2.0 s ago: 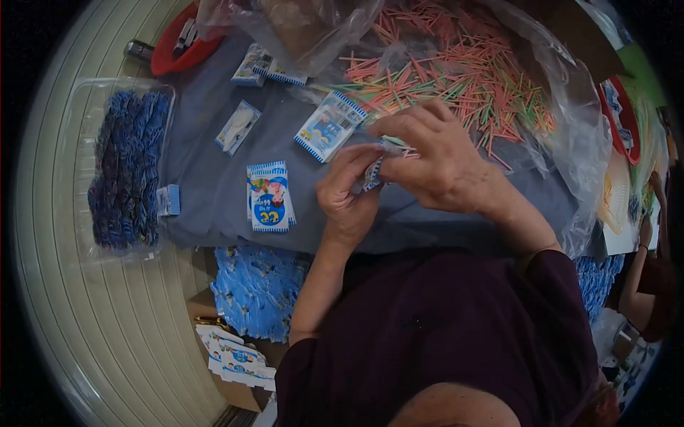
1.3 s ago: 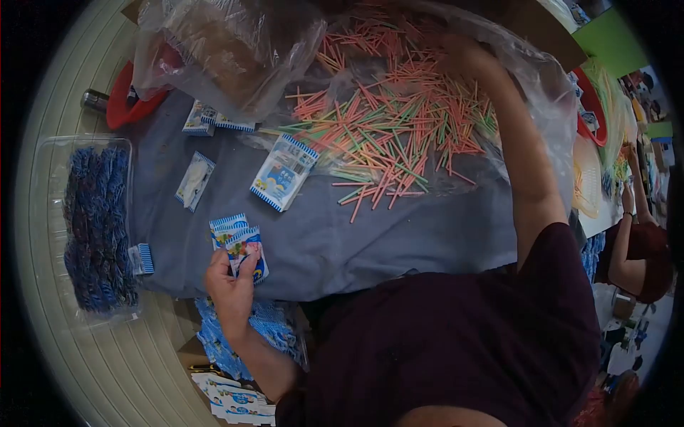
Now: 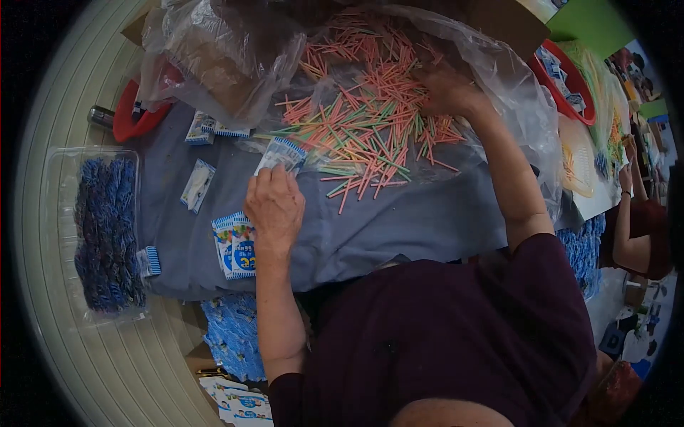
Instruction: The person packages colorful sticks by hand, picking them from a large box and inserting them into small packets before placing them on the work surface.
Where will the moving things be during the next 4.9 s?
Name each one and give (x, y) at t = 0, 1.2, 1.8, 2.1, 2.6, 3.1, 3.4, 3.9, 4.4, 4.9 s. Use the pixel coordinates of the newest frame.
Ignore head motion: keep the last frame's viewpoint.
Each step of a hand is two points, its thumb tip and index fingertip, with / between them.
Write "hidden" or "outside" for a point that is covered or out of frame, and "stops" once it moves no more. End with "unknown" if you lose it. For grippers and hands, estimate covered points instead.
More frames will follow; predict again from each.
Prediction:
blue and white candy packet: (279, 161) (276, 163) (275, 165) (275, 164) (275, 165) (274, 163) (274, 163) (335, 146) (342, 139) (348, 77)
bunch of colorful sticks: hidden hidden hidden hidden hidden (415, 74) (436, 53) (381, 64) (353, 91) (343, 79)
left hand: (285, 178)/(283, 175) (282, 181)/(280, 172) (277, 182)/(275, 178) (277, 181)/(275, 178) (278, 181)/(275, 177) (277, 181)/(275, 178) (278, 180)/(276, 175) (326, 164)/(320, 156) (339, 154)/(336, 145) (353, 89)/(352, 80)
right hand: (426, 104)/(416, 74) (426, 89)/(421, 72) (418, 104)/(417, 85) (423, 77)/(402, 52) (434, 76)/(426, 66) (416, 85)/(408, 80) (426, 65)/(418, 66) (380, 77)/(360, 79) (348, 104)/(319, 92) (354, 71)/(340, 48)

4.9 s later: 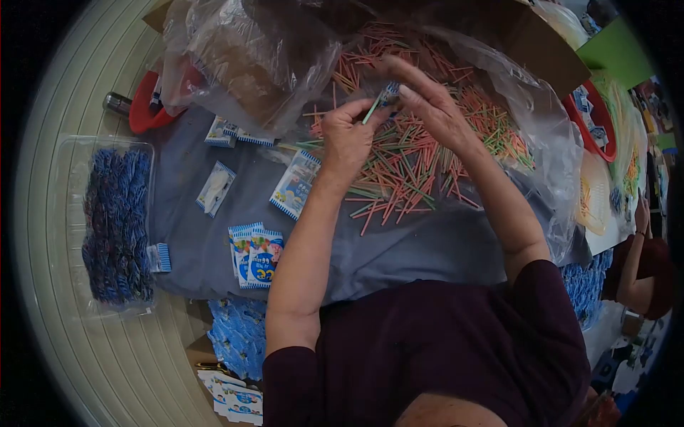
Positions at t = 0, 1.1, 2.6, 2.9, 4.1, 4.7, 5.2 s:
blue and white candy packet: (385, 98) (393, 145) (266, 255) stops
blue and white candy packet: (295, 184) (295, 184) (300, 172) (302, 174) (308, 176) stops
bunch of colorful sticks: hidden hidden hidden hidden hidden (412, 130) (429, 115)
left hand: (389, 112)/(389, 101) (380, 148)/(389, 130) (319, 198)/(307, 180) (314, 196)/(305, 179) (307, 185)/(303, 189) (310, 189)/(308, 185) (306, 196)/(305, 189)
right hand: (394, 96)/(380, 67) (405, 145)/(401, 133) (365, 29)/(363, 19) (367, 38)/(369, 37) (406, 110)/(405, 93) (433, 139)/(407, 118) (439, 121)/(435, 106)

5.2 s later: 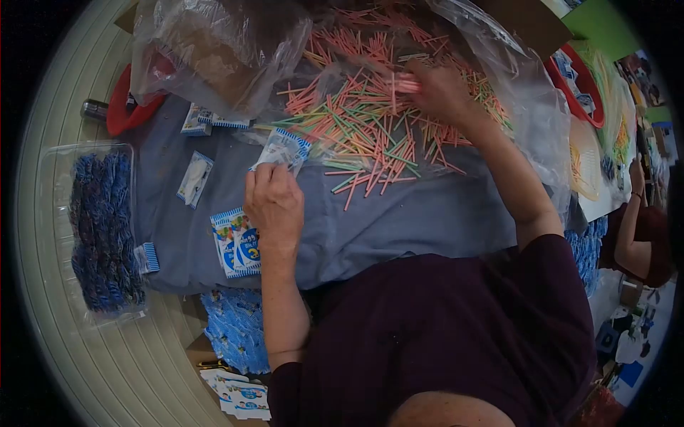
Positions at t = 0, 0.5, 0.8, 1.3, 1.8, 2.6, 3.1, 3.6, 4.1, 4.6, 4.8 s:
blue and white candy packet: (283, 154) (283, 156) (279, 156) (343, 145) (365, 141) (358, 137) (362, 131) (369, 136) (369, 111) (370, 103) (364, 113)
bunch of colorful sticks: (406, 83) (457, 56) (433, 77) (454, 68) (419, 111) (416, 125) (419, 115) (390, 94) (390, 88) hidden hidden
left hand: (284, 174)/(283, 167) (280, 175)/(277, 166) (281, 179)/(277, 171) (339, 163)/(330, 157) (360, 158)/(351, 151) (359, 151)/(348, 145) (359, 148)/(348, 142) (358, 155)/(355, 146) (369, 124)/(368, 107) (367, 110)/(367, 98) (359, 124)/(361, 111)
right hand: (417, 88)/(412, 74) (428, 57)/(416, 45) (414, 76)/(405, 65) (446, 46)/(410, 45) (372, 94)/(347, 79) (373, 107)/(343, 97) (392, 96)/(350, 86) (358, 82)/(334, 112) (364, 66)/(325, 78) (389, 68)/(356, 34) (371, 110)/(344, 50)

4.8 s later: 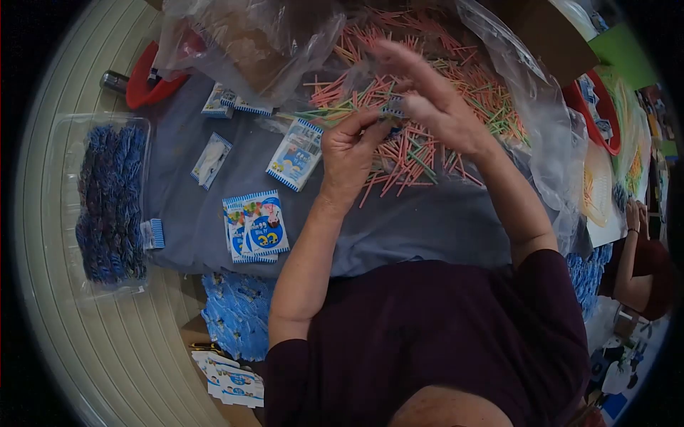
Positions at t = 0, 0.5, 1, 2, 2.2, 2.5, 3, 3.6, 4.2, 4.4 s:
blue and white candy packet: (391, 114) (361, 182) (363, 192) (296, 252) (273, 246) stops
large clear plastic bag of colorful sticks: (411, 85) (411, 85) (411, 85) (411, 85) (411, 85) (411, 85) (374, 73) (420, 86) (440, 87) (444, 84)
left hand: (385, 124)/(388, 111) (357, 196)/(349, 182) (354, 208)/(355, 199) (290, 264)/(278, 259) (271, 254)/(260, 240) (204, 187)/(143, 158) (193, 39)/(183, 30) (433, 136)/(435, 126) (264, 107)/(251, 77) (270, 102)/(259, 68)
right hand: (402, 112)/(379, 49) (373, 189)/(364, 168) (380, 202)/(372, 182) (302, 244)/(285, 243) (334, 136)/(323, 126) (369, 24)/outside (384, 6)/outside (386, 69)/(376, 27) (472, 51)/(467, 33) (493, 57)/(485, 45)

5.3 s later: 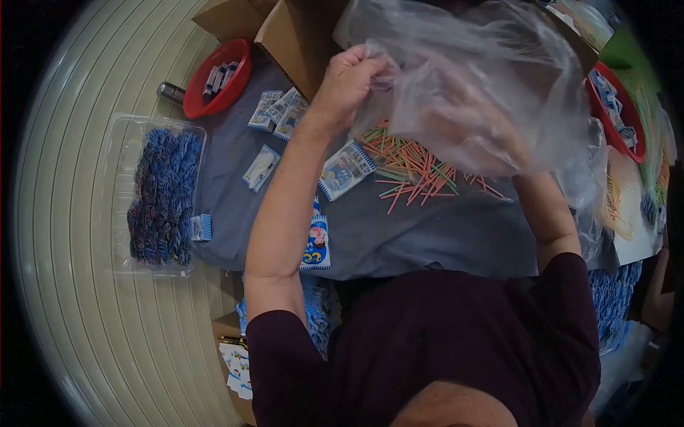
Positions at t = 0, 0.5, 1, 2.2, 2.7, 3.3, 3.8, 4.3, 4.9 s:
large clear plastic bag of colorful sticks: (465, 112) (439, 98) (450, 103) (453, 106) (464, 133) (419, 122) (432, 120) (425, 126) (432, 125)
left hand: (388, 60)/(397, 64) (367, 183)/(339, 130) (378, 201)/(357, 151) (408, 189)/(414, 165) (412, 140)/(413, 125) (386, 195)/(380, 188) (406, 194)/(404, 188) (428, 173)/(418, 166) (409, 190)/(411, 184)
right hand: (433, 103)/(427, 76) (421, 81)/(412, 61) (449, 95)/(441, 67) (442, 161)/(425, 147) (433, 201)/(418, 182) (456, 139)/(456, 127) (446, 190)/(440, 183) (484, 135)/(480, 126) (454, 183)/(455, 177)

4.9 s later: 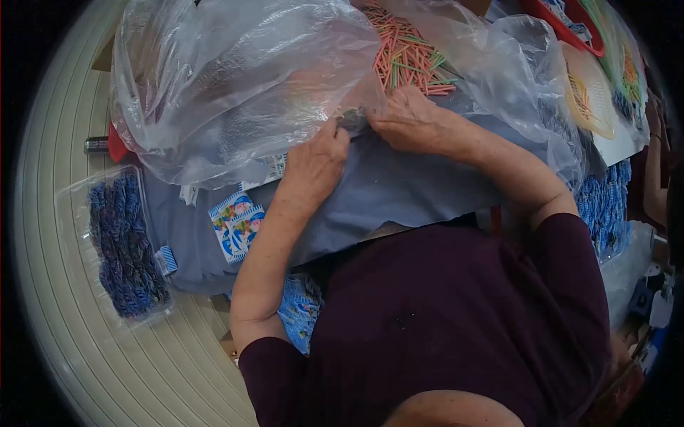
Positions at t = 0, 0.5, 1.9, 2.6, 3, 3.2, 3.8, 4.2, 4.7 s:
large clear plastic bag of colorful sticks: (347, 69) (353, 69) (356, 40) (349, 46) (332, 58) (343, 53) (357, 50) (334, 41) (371, 15)
left hand: (335, 146)/(335, 140) (364, 122)/(374, 86) (362, 49)/(363, 64) (321, 43)/(324, 55) (310, 61)/(310, 68) (311, 63)/(314, 70) (298, 119)/(293, 106) (258, 91)/(258, 84) (273, 39)/(282, 32)
right hand: (384, 122)/(384, 115) (438, 112)/(427, 104) (443, 89)/(431, 77) (433, 93)/(420, 80) (435, 88)/(420, 73) (452, 47)/(437, 1) (495, 49)/outside (507, 25)/(507, 12) outside

